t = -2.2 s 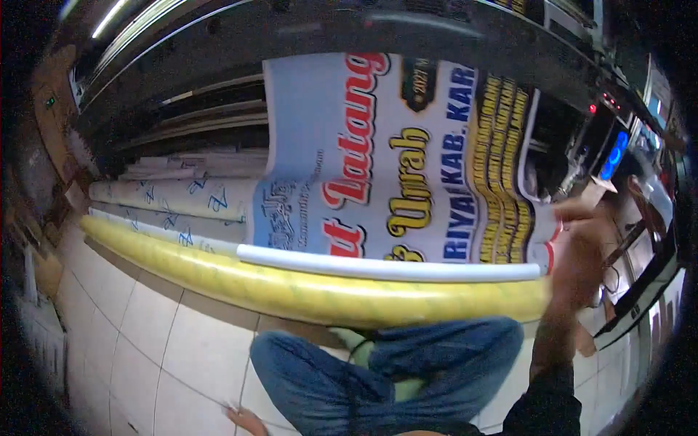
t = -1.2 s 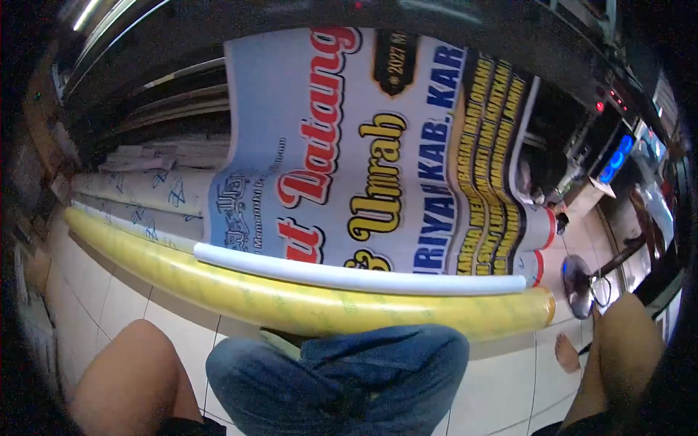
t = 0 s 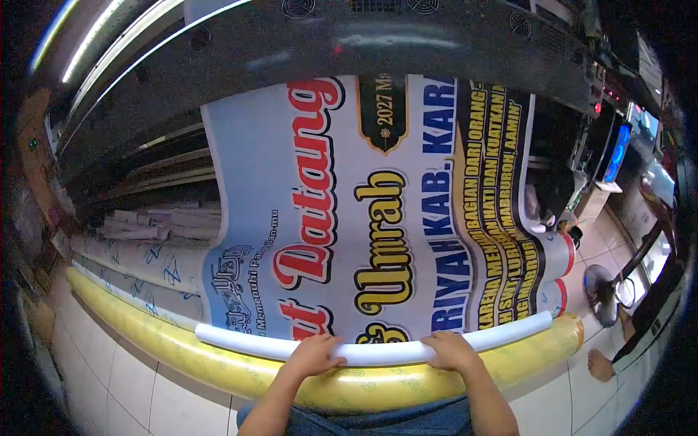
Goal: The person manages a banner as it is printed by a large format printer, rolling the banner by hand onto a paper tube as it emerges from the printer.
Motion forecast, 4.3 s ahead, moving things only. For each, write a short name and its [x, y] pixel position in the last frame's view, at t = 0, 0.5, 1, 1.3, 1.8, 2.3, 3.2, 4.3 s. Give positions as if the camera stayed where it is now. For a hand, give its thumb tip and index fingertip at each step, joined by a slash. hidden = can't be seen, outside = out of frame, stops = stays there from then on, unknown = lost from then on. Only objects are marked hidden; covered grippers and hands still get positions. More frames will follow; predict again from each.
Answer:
white roll of printed banner: [376, 353] [374, 348] [393, 342] [389, 331] [386, 329] [382, 328] [366, 321] [370, 313]
left hand: [344, 361]/[341, 340] [344, 356]/[340, 334] [361, 348]/[359, 334] [361, 336]/[355, 323] [288, 329]/[292, 313] [356, 333]/[355, 319] [342, 323]/[354, 302] [341, 316]/[348, 299]
right hand: [428, 363]/[423, 341] [418, 347]/[420, 332] [428, 346]/[426, 327] [452, 334]/[440, 312] [497, 315]/[487, 309] [413, 331]/[412, 314] [400, 326]/[388, 302] [399, 313]/[389, 296]

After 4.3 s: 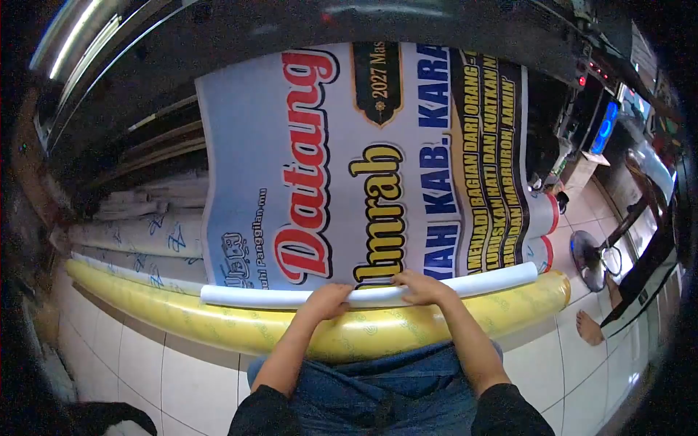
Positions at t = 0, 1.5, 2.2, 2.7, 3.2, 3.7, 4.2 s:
white roll of printed banner: [373, 296] [383, 267] [388, 270] [395, 266] [397, 265] [398, 258] [399, 258]
left hand: [346, 305]/[351, 287] [354, 284]/[359, 257] [362, 284]/[365, 259] [394, 277]/[391, 254] [383, 263]/[383, 256] stops
right hand: [402, 298]/[391, 281] [415, 273]/[411, 257] [420, 280]/[413, 255] [406, 277]/[409, 254] [445, 262]/[445, 252] [403, 268]/[397, 231] [395, 274]/[399, 232]

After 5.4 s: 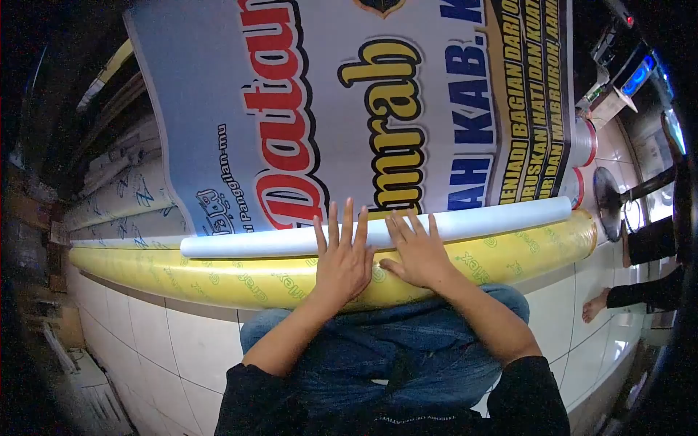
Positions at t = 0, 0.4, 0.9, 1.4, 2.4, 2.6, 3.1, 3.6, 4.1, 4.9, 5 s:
white roll of printed banner: [377, 233] [377, 234] [373, 235] [362, 237] [361, 237] [366, 238] [368, 237] [392, 236] [375, 235] [365, 231] [365, 230]
left hand: [374, 249]/[360, 212] [381, 268]/[367, 223] [380, 267]/[363, 223] [374, 269]/[361, 224] [364, 252]/[350, 213] [367, 259]/[355, 224] [368, 261]/[357, 225] [365, 262]/[359, 224] [369, 257]/[354, 220] [354, 244]/[351, 221] [353, 242]/[350, 220]
right hand: [384, 265]/[391, 216] [390, 264]/[392, 219] [386, 263]/[390, 220] [378, 262]/[379, 224] [372, 262]/[375, 224] [379, 248]/[379, 212] [365, 256]/[371, 215] [364, 259]/[371, 221] [371, 250]/[375, 211] [381, 244]/[379, 218] [380, 242]/[379, 217]

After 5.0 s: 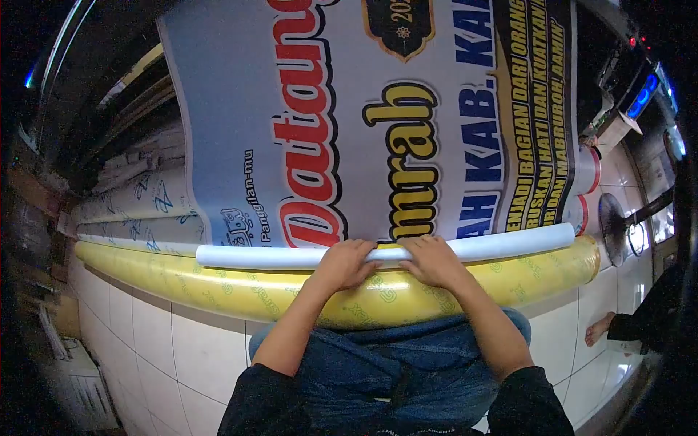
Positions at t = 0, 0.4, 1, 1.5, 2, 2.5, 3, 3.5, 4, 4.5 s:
white roll of printed banner: [387, 255] [385, 254] [406, 248] [421, 238] [394, 241] [382, 240] [379, 242] [357, 238] [355, 230] [378, 230]
left hand: [376, 265]/[374, 245] [372, 246]/[374, 230] [361, 262]/[368, 239] [360, 250]/[365, 228] [338, 250]/[356, 223] [333, 240]/[336, 225] [353, 260]/[351, 230] [366, 250]/[369, 229] [363, 239]/[365, 220] [359, 242]/[371, 215]
right hand: [401, 266]/[401, 243] [402, 256]/[396, 238] [404, 261]/[397, 238] [405, 245]/[393, 233] [414, 243]/[401, 223] [419, 246]/[409, 224] [417, 250]/[409, 228] [406, 255]/[401, 218] [407, 247]/[390, 217] [402, 245]/[388, 219]

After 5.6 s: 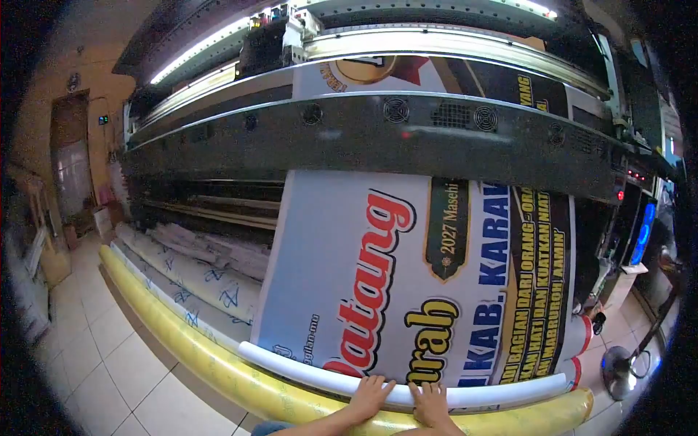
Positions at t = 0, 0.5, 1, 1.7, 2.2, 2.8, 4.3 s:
left hand: [382, 395]/[395, 380] [380, 398]/[393, 380] [385, 405]/[390, 390] [394, 412]/[399, 392] [395, 414]/[396, 390] [395, 415]/[395, 391] outside/[392, 396]
right hand: [415, 407]/[410, 385] [417, 406]/[412, 385] [418, 412]/[416, 392] [395, 411]/[403, 389] [396, 414]/[410, 387] [397, 417]/[409, 393] [387, 412]/[401, 385]

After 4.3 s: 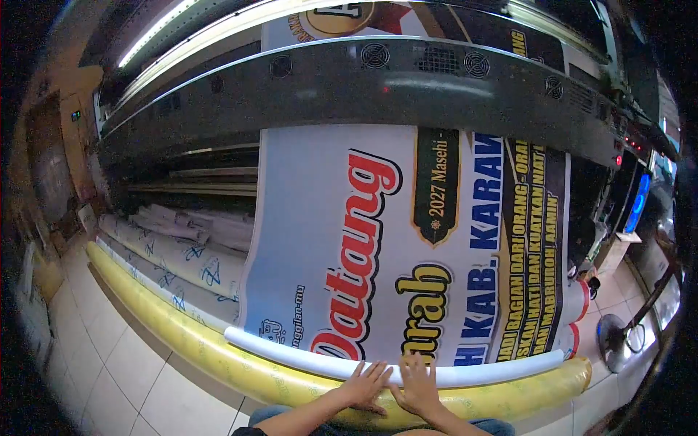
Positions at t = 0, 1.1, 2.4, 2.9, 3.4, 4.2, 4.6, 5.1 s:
left hand: [384, 414]/[389, 369] [391, 394]/[388, 358] [386, 384]/[387, 361] [387, 382]/[388, 361] [388, 373]/[384, 351] [380, 392]/[385, 365] [384, 383]/[385, 359] [385, 375]/[386, 361]
right hand: [385, 388]/[398, 359] [390, 389]/[400, 363] [389, 385]/[400, 363] [391, 384]/[401, 360] [398, 382]/[407, 358] [393, 382]/[403, 357] [391, 388]/[398, 364] [422, 380]/[422, 363]

